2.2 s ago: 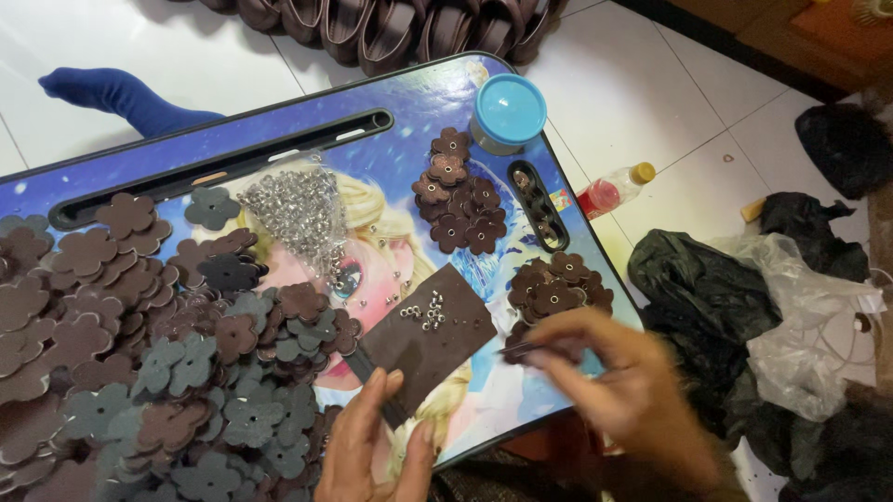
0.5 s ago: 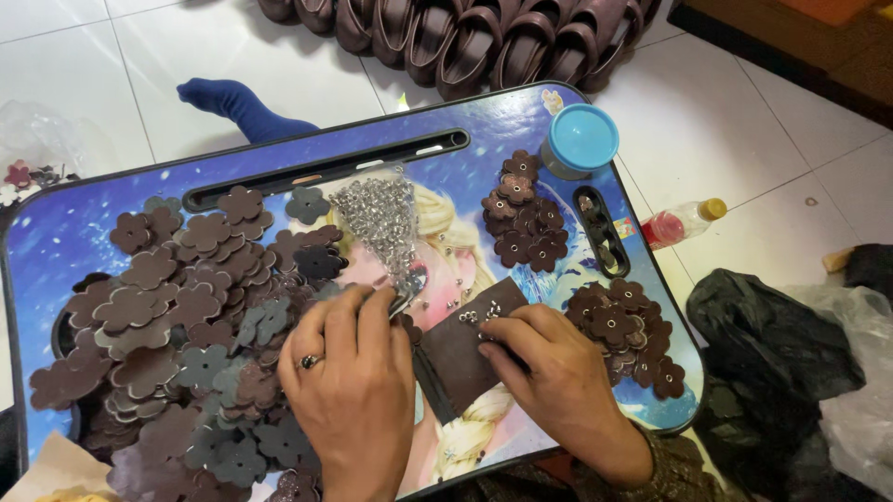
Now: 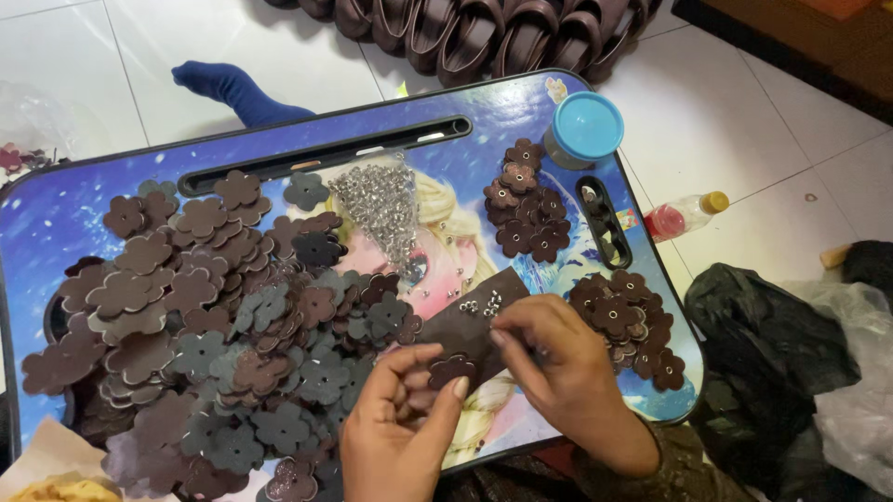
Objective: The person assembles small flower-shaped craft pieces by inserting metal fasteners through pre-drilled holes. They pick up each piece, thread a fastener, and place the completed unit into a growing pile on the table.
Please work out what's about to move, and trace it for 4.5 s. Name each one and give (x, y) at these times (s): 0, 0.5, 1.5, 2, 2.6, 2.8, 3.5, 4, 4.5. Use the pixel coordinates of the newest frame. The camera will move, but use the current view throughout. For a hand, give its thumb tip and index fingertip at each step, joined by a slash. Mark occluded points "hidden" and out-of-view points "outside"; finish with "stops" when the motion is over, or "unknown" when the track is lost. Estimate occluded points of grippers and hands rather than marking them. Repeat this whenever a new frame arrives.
brown leather flower piece: (451, 371) (473, 370) (477, 373) (481, 382) (463, 399) (474, 408) (663, 374) (615, 254) (679, 391)
left hand: (459, 388)/(439, 351) (466, 388)/(462, 350) (469, 387)/(471, 363) (477, 393)/(473, 367) (450, 411)/(448, 384) (460, 417)/(455, 384) (365, 307)/(341, 274) (307, 380)/(298, 359) (407, 434)/(402, 410)
right hand: (500, 341)/(501, 327) (505, 390)/(504, 374) (516, 380)/(508, 367) (506, 388)/(502, 375) (519, 402)/(512, 393) (513, 418)/(503, 409) (690, 400)/(683, 381) (636, 268)/(632, 252) (696, 406)/(690, 390)

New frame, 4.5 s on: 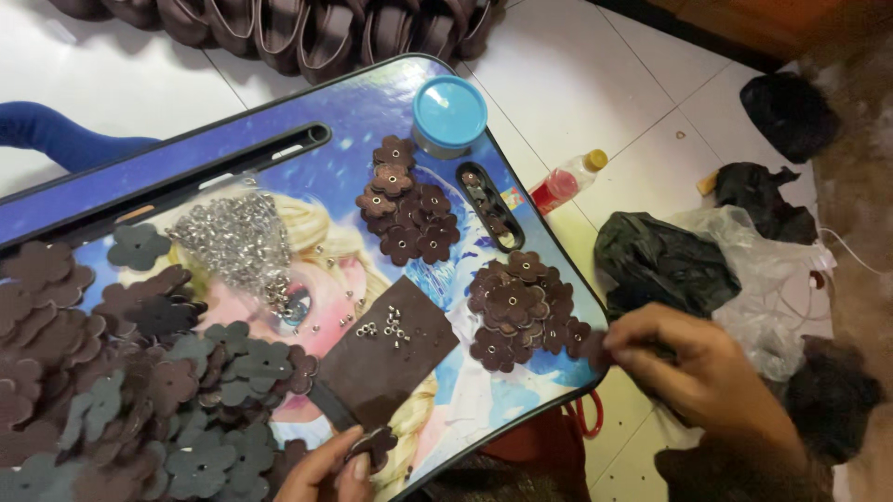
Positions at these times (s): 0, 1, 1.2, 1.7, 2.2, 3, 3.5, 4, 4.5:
brown leather flower piece: (596, 349) (555, 366) stops
brown leather flower piece: (374, 446) (423, 424) (425, 425) (437, 429) (424, 418) (418, 438) (419, 430) (417, 419) (468, 243)
left hand: (360, 457)/(350, 434) (414, 442)/(389, 388) (416, 447)/(390, 391) (427, 452)/(408, 408) (393, 441)/(355, 377) (416, 452)/(371, 397) (415, 440)/(387, 385) (420, 428)/(389, 378) (317, 380)/(295, 333)
right hand: (616, 355)/(608, 342) (450, 436)/(441, 430) (449, 435)/(438, 428) (451, 436)/(443, 401) (459, 413)/(435, 374) (452, 449)/(432, 415) (440, 442)/(428, 412) (442, 424)/(433, 402) (449, 267)/(448, 227)

